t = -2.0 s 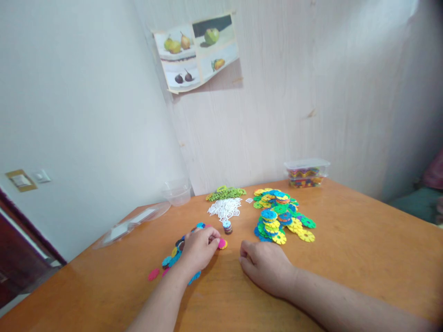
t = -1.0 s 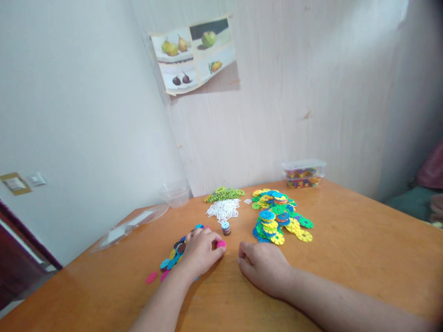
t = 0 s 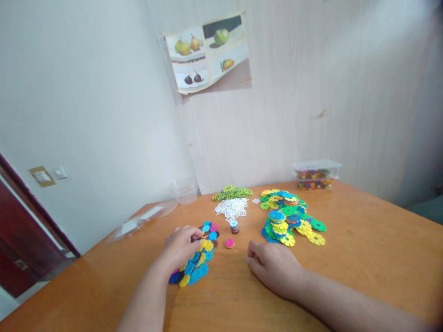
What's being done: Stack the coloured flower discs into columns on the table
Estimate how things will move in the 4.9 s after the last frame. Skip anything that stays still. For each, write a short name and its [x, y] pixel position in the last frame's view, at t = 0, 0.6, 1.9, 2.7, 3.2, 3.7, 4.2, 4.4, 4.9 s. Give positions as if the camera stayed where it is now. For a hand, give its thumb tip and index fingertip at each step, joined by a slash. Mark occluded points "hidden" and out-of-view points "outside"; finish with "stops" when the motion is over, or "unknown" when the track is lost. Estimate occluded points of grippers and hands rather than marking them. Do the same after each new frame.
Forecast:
yellow flower disc: hidden hidden [206, 237] [230, 242] [230, 242] [230, 242] [230, 242] hidden hidden
yellow flower disc: hidden hidden hidden hidden hidden [201, 243] [219, 236] [228, 241] [231, 242]
left hand: [198, 244]/[201, 238] [201, 247]/[202, 240] [208, 241]/[207, 236] [232, 243]/[229, 239] [200, 246]/[203, 240] [199, 249]/[202, 242] [220, 241]/[219, 235] [230, 245]/[227, 240] [230, 240]/[226, 237]

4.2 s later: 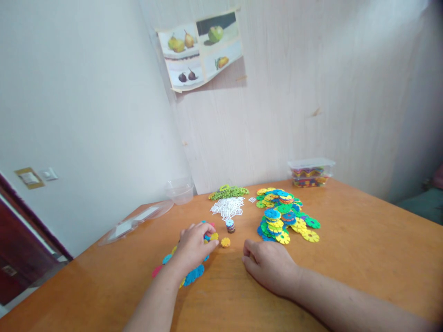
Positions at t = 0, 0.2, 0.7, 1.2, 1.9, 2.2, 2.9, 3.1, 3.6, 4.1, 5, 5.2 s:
yellow flower disc: [215, 236] [224, 241] [227, 241] [226, 241] [226, 241] [226, 241] hidden hidden hidden hidden hidden hidden
yellow flower disc: hidden hidden hidden hidden [205, 242] [205, 241] [226, 241] [226, 241] [226, 241] hidden hidden hidden
yellow flower disc: hidden hidden hidden hidden hidden hidden hidden [208, 246] [208, 244] [224, 239] stops
left hand: [216, 241]/[215, 235] [226, 245]/[223, 240] [226, 240]/[222, 236] [201, 248]/[204, 242] [206, 245]/[206, 241] [205, 244]/[205, 241] [224, 238]/[221, 237] [208, 238]/[210, 237] [208, 248]/[207, 245] [225, 242]/[222, 239] [218, 231]/[219, 227] [217, 229]/[220, 229]
right hand: [248, 257]/[250, 259] [249, 257]/[250, 260] [249, 257]/[249, 259] [249, 258]/[250, 261] [250, 258]/[250, 260] [250, 258]/[251, 260] [249, 257]/[250, 260] [249, 257]/[251, 260] [249, 257]/[250, 260] [248, 257]/[249, 258] [242, 249]/[241, 250] [239, 248]/[239, 250]

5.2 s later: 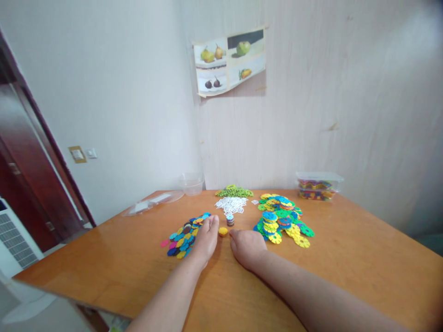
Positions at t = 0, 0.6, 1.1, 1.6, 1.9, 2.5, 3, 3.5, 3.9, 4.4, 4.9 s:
brown flower disc: hidden hidden [210, 232] [210, 232] [210, 232] [210, 232] [211, 231] [216, 228] [220, 226] [226, 226] [225, 228]
left hand: [218, 218]/[220, 220] [213, 217]/[219, 220] [204, 212]/[210, 214] [197, 211]/[199, 213] [197, 213]/[197, 215] [200, 222]/[200, 220] [208, 234]/[212, 229] [211, 231]/[212, 231] [217, 224]/[216, 229] [213, 219]/[215, 224] [197, 214]/[198, 221]
right hand: [234, 238]/[234, 241] [234, 238]/[231, 239] [233, 239]/[232, 239] [233, 239]/[233, 240] [234, 239]/[233, 240] [234, 240]/[234, 241] [234, 239]/[233, 240] [233, 239]/[233, 240] [230, 237]/[228, 227] [227, 231]/[226, 228] [226, 232]/[226, 230]

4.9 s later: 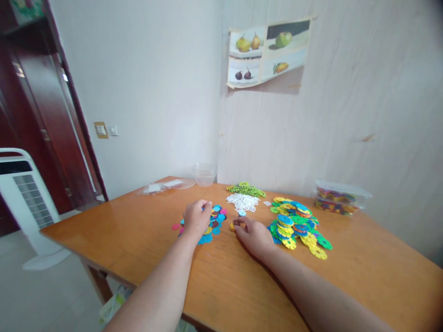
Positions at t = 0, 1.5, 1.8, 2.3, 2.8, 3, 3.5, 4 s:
yellow flower disc: hidden hidden hidden [220, 215] [232, 223] [238, 220] [234, 224] [234, 225]
left hand: [211, 204]/[210, 210] [210, 216]/[213, 217] [209, 212]/[211, 216] [217, 212]/[219, 209] [231, 217]/[231, 213] [223, 210]/[223, 207] [211, 206]/[212, 206] [208, 207]/[209, 206]
right hand: [238, 227]/[237, 225] [238, 227]/[236, 227] [237, 228]/[236, 227] [237, 228]/[236, 222] [235, 229]/[232, 219] [238, 224]/[239, 219] [236, 229]/[240, 222] [243, 232]/[243, 234]

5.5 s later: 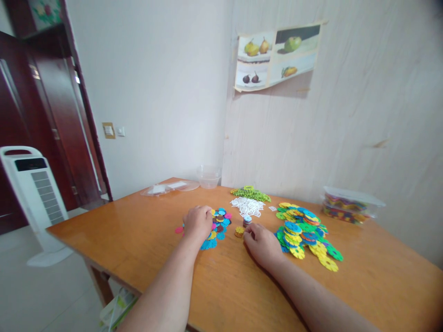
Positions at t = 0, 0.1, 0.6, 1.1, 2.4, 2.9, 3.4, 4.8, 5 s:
yellow flower disc: [213, 212] [218, 213] [237, 227] [240, 227] [239, 229] [239, 229] hidden hidden hidden
brown flower disc: hidden hidden hidden hidden hidden [220, 220] [236, 226] [239, 228] [239, 228]
left hand: [210, 213]/[214, 215] [216, 213]/[219, 212] [235, 225]/[236, 219] [226, 222]/[228, 215] [217, 222]/[219, 223] [216, 220]/[218, 220] [233, 226]/[233, 220] [218, 228]/[220, 225] [218, 222]/[218, 226]
right hand: [248, 233]/[248, 237] [248, 233]/[246, 233] [240, 235]/[238, 224] [243, 232]/[243, 227] [247, 230]/[245, 231] [247, 230]/[245, 230] [240, 235]/[238, 223] [243, 231]/[244, 229] [243, 231]/[244, 228]

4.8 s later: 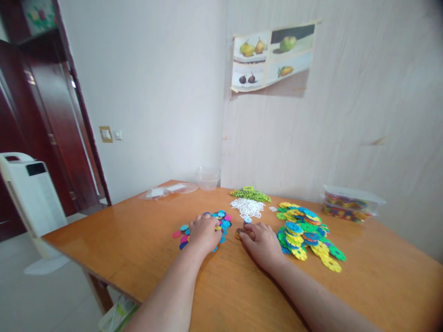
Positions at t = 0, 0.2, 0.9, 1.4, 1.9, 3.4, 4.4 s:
yellow flower disc: [218, 228] [222, 228] [236, 229] [241, 229] [240, 230] [240, 230] hidden
left hand: [218, 231]/[220, 228] [218, 224]/[218, 229] [233, 226]/[234, 219] [223, 219]/[223, 216] [209, 219]/[211, 217] [214, 221]/[214, 227] [230, 223]/[232, 219]

